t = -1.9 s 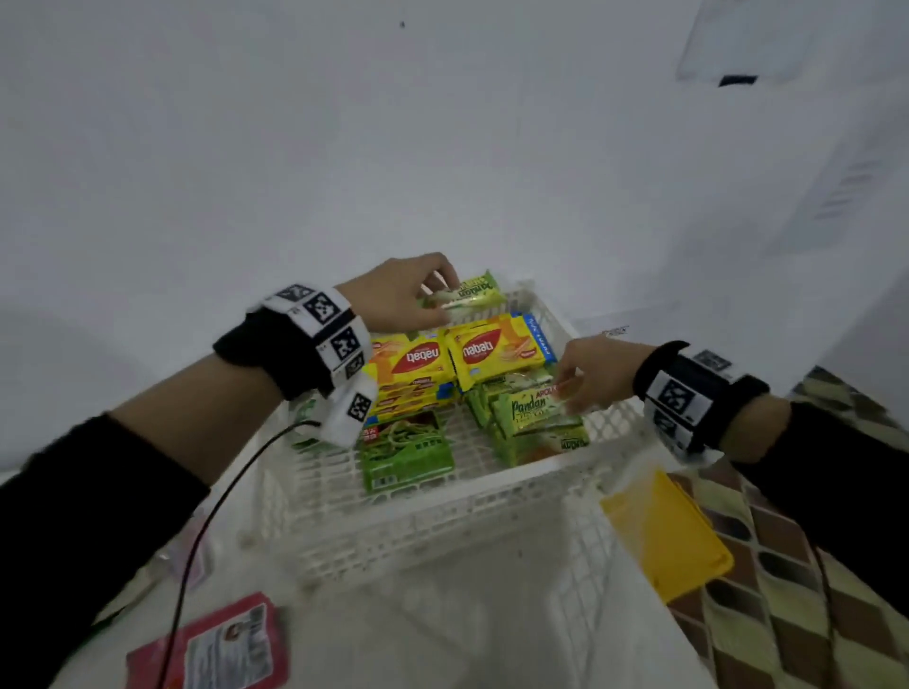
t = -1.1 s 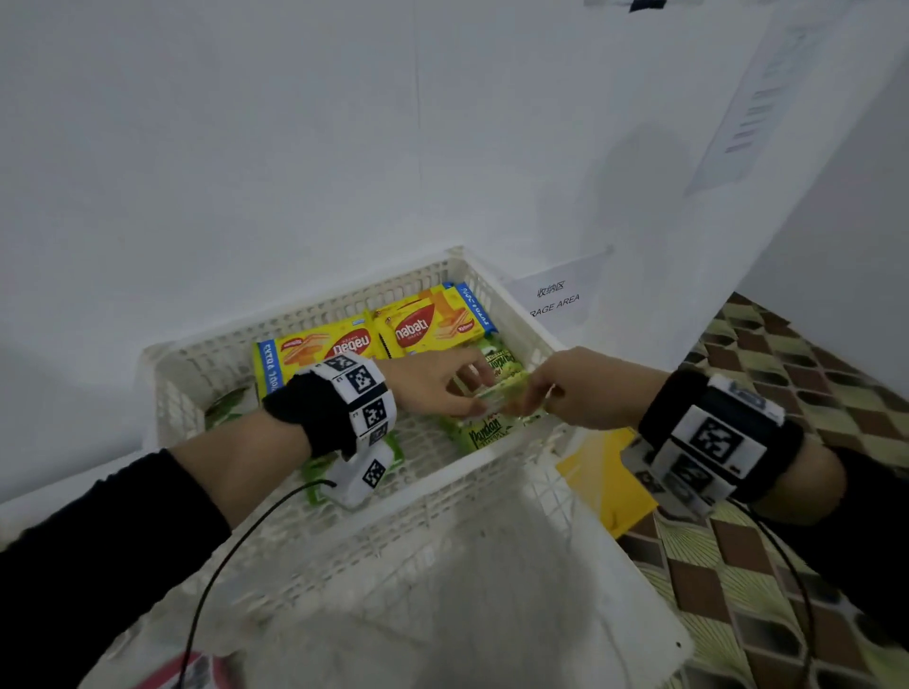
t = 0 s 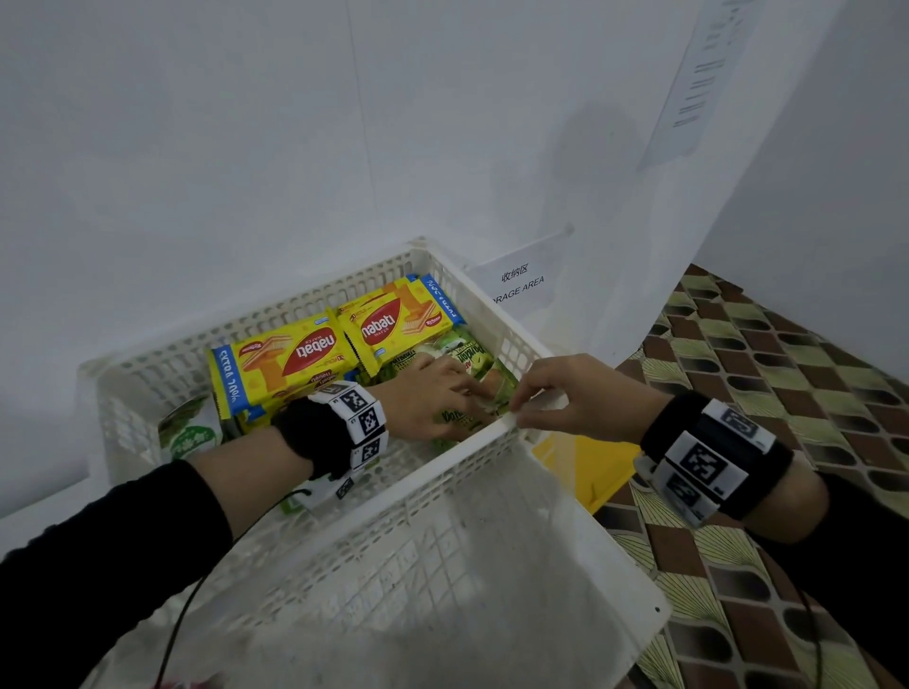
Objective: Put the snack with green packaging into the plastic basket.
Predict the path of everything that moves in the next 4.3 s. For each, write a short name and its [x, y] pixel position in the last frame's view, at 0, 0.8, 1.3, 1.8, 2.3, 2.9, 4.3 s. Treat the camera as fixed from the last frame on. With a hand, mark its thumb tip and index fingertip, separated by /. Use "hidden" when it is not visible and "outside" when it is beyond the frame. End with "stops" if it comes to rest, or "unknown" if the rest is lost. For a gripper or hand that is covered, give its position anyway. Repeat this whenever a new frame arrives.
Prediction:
light green Pandan cake packet: [490, 391] [492, 394] [447, 387] stops
light green Pandan cake packet: hidden hidden hidden hidden outside outside [395, 381]
left hand: [475, 436]/[491, 417] [476, 431]/[499, 414] [365, 338]/[387, 336] outside outside outside [140, 384]/[169, 378]
right hand: [516, 420]/[511, 411] [515, 414]/[509, 414] [426, 441]/[423, 438] outside outside outside [435, 367]/[447, 318]

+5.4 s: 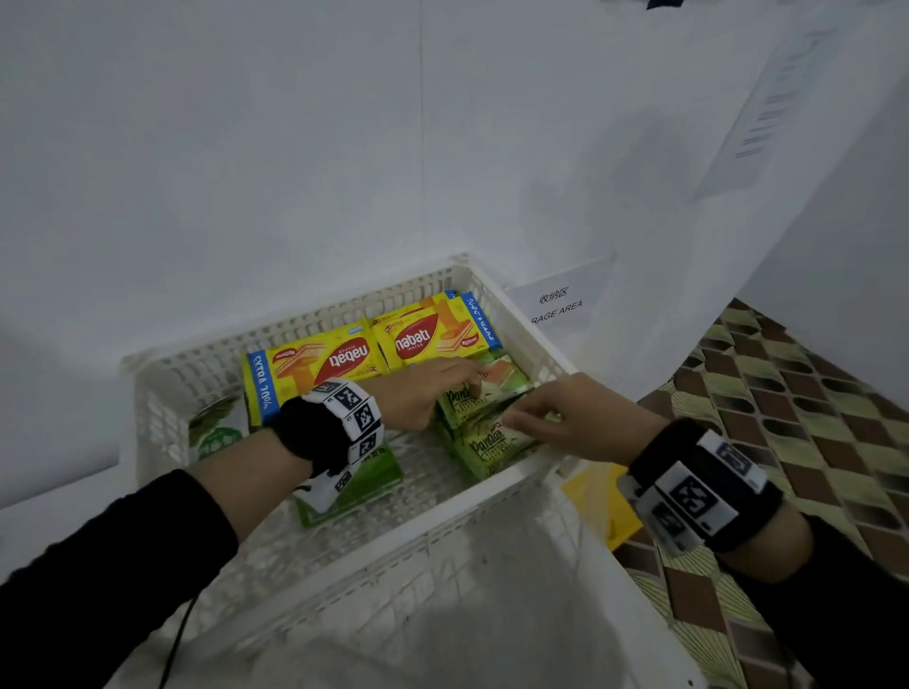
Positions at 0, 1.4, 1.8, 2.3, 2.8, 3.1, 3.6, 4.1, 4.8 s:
light green Pandan cake packet: [497, 440] [479, 449] [479, 449] [479, 449] [479, 449] [479, 449] [479, 449] [479, 449] hidden
light green Pandan cake packet: [486, 386] [442, 425] [442, 425] [442, 425] [442, 425] [442, 425] [442, 425] [442, 425] hidden
light green Pandan cake packet: [84, 597] [84, 597] [84, 597] [64, 612] [31, 628] outside [207, 541] [501, 384] [497, 420]
light green Pandan cake packet: hidden hidden hidden outside outside outside outside [407, 303] [489, 373]
left hand: [424, 403]/[475, 390] outside outside outside outside outside outside [399, 283]/[379, 280] [480, 388]/[492, 368]
right hand: [500, 416]/[518, 430] outside outside outside outside outside [63, 672]/[138, 567] [513, 403]/[503, 368] [519, 424]/[493, 405]

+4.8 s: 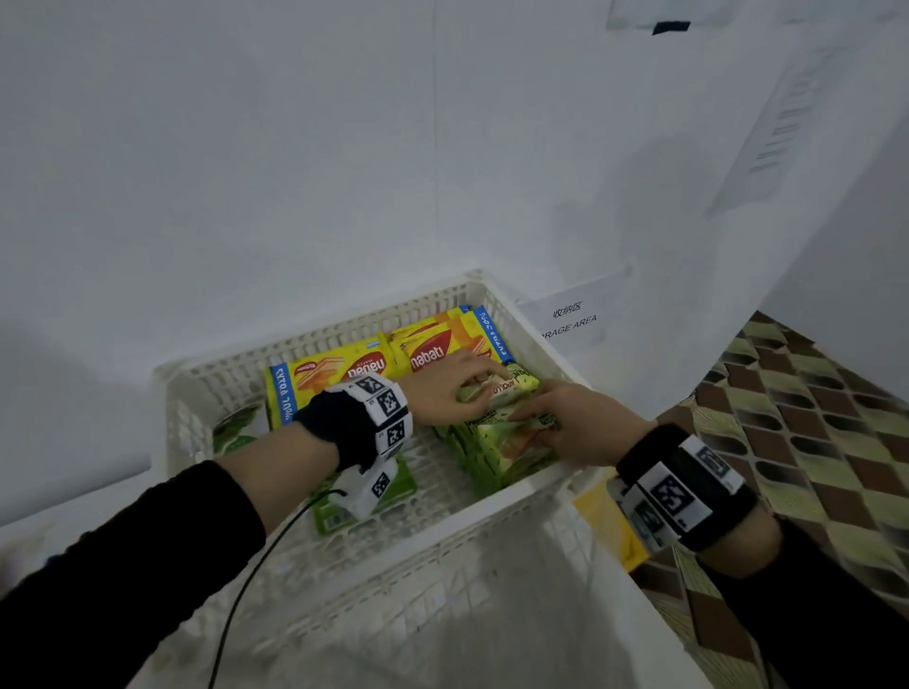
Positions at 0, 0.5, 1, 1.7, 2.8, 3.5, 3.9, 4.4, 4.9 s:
light green Pandan cake packet: [508, 433] [495, 423] [495, 419] [481, 422] stops
light green Pandan cake packet: [500, 386] [499, 373] [500, 370] [481, 375] stops
light green Pandan cake packet: hidden hidden hidden hidden outside outside [145, 414] [409, 406] [420, 471]
light green Pandan cake packet: hidden hidden hidden hidden outside outside [356, 411] [527, 402] [514, 407]
left hand: [491, 402]/[504, 382] [485, 387]/[491, 368] [478, 391]/[500, 367] [99, 448]/[135, 443] outside outside [161, 431]/[145, 427] [406, 414]/[409, 383] [437, 439]/[422, 431]
right hand: [530, 437]/[504, 418] [536, 435]/[522, 437] [521, 434]/[514, 437] [175, 552]/[137, 557] outside outside [304, 485]/[363, 478] [531, 403]/[533, 392] [502, 427]/[527, 413]

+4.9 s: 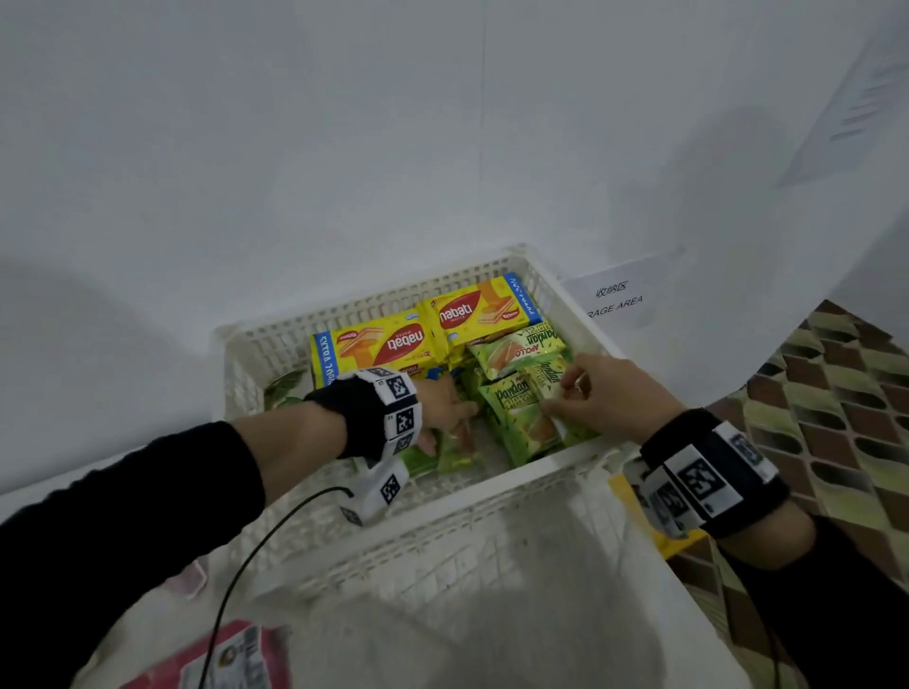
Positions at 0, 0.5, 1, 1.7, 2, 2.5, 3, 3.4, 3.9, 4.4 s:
light green Pandan cake packet: [454, 440] [468, 424] [473, 440] [476, 428] [470, 420] stops
light green Pandan cake packet: [551, 384] [546, 373] [495, 393] [531, 388] [523, 395] stops
left hand: [472, 410]/[458, 402] [473, 430]/[455, 383] [475, 414]/[488, 369] [458, 446]/[463, 409] [455, 423]/[461, 392] outside outside outside outside outside
right hand: [538, 400]/[564, 388] [540, 404]/[558, 384] [504, 413]/[513, 378] [573, 404]/[568, 398] [559, 405]/[548, 400] [26, 580]/[2, 588] outside outside outside outside

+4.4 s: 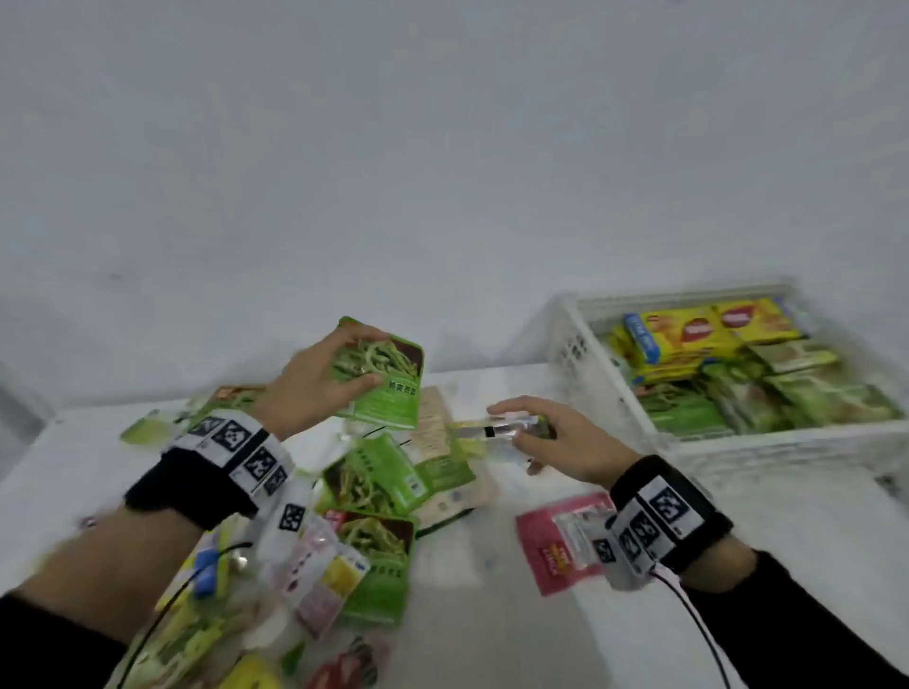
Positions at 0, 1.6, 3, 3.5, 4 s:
green vegetable snack pouch: [381, 375] [699, 405] [693, 412] stops
light green Pandan cake packet: [497, 428] [772, 384] [773, 404] stops
left hand: [386, 379]/[390, 337] [693, 400]/[687, 380] [724, 374]/[711, 365] [637, 306]/[630, 302] [256, 552]/[259, 552]
right hand: [514, 438]/[487, 427] [803, 376]/[757, 381] [773, 369]/[748, 348] [695, 359]/[676, 339] [392, 526]/[384, 513]

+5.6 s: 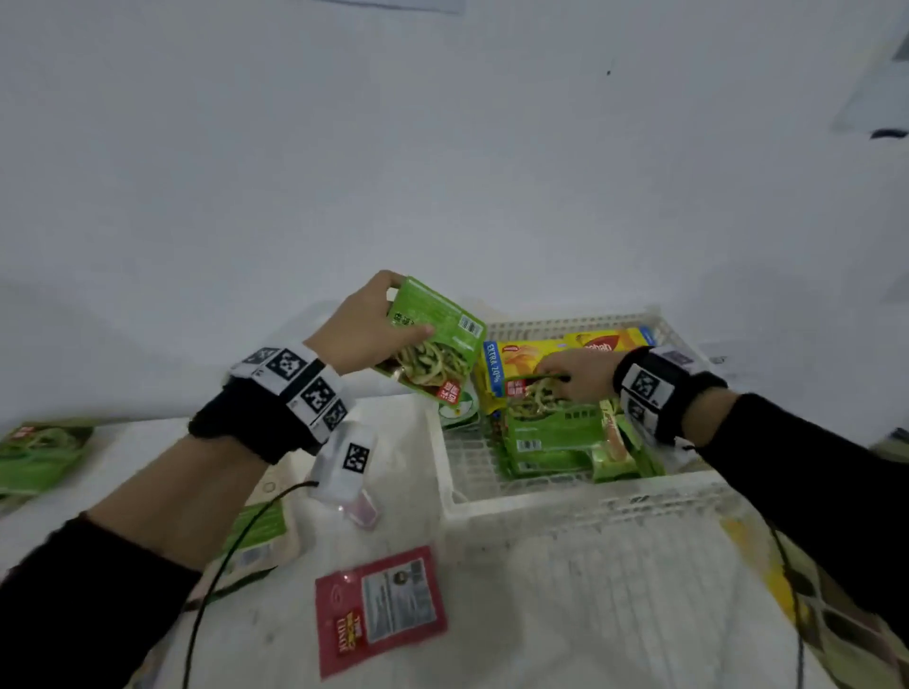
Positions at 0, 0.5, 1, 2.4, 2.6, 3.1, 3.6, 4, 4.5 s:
green vegetable snack pouch: [551, 416] [554, 440] [540, 456] hidden hidden hidden hidden hidden hidden
green vegetable snack pouch: [432, 341] [470, 366] [510, 395] [546, 445] [554, 440] [543, 442] [533, 439] stops
left hand: [436, 327]/[414, 290] [477, 346]/[472, 318] [523, 401]/[519, 375] [544, 476]/[546, 402] [569, 461]/[550, 411] [539, 478]/[539, 417] [580, 396]/[546, 398] [412, 306]/[398, 315] outside
right hand: [554, 385]/[539, 379] [565, 410]/[554, 419] [602, 460]/[565, 436] [618, 467]/[597, 414] [617, 461]/[603, 411] [626, 474]/[599, 419] [592, 431]/[585, 403] [461, 387]/[459, 377] [98, 597]/[106, 587]

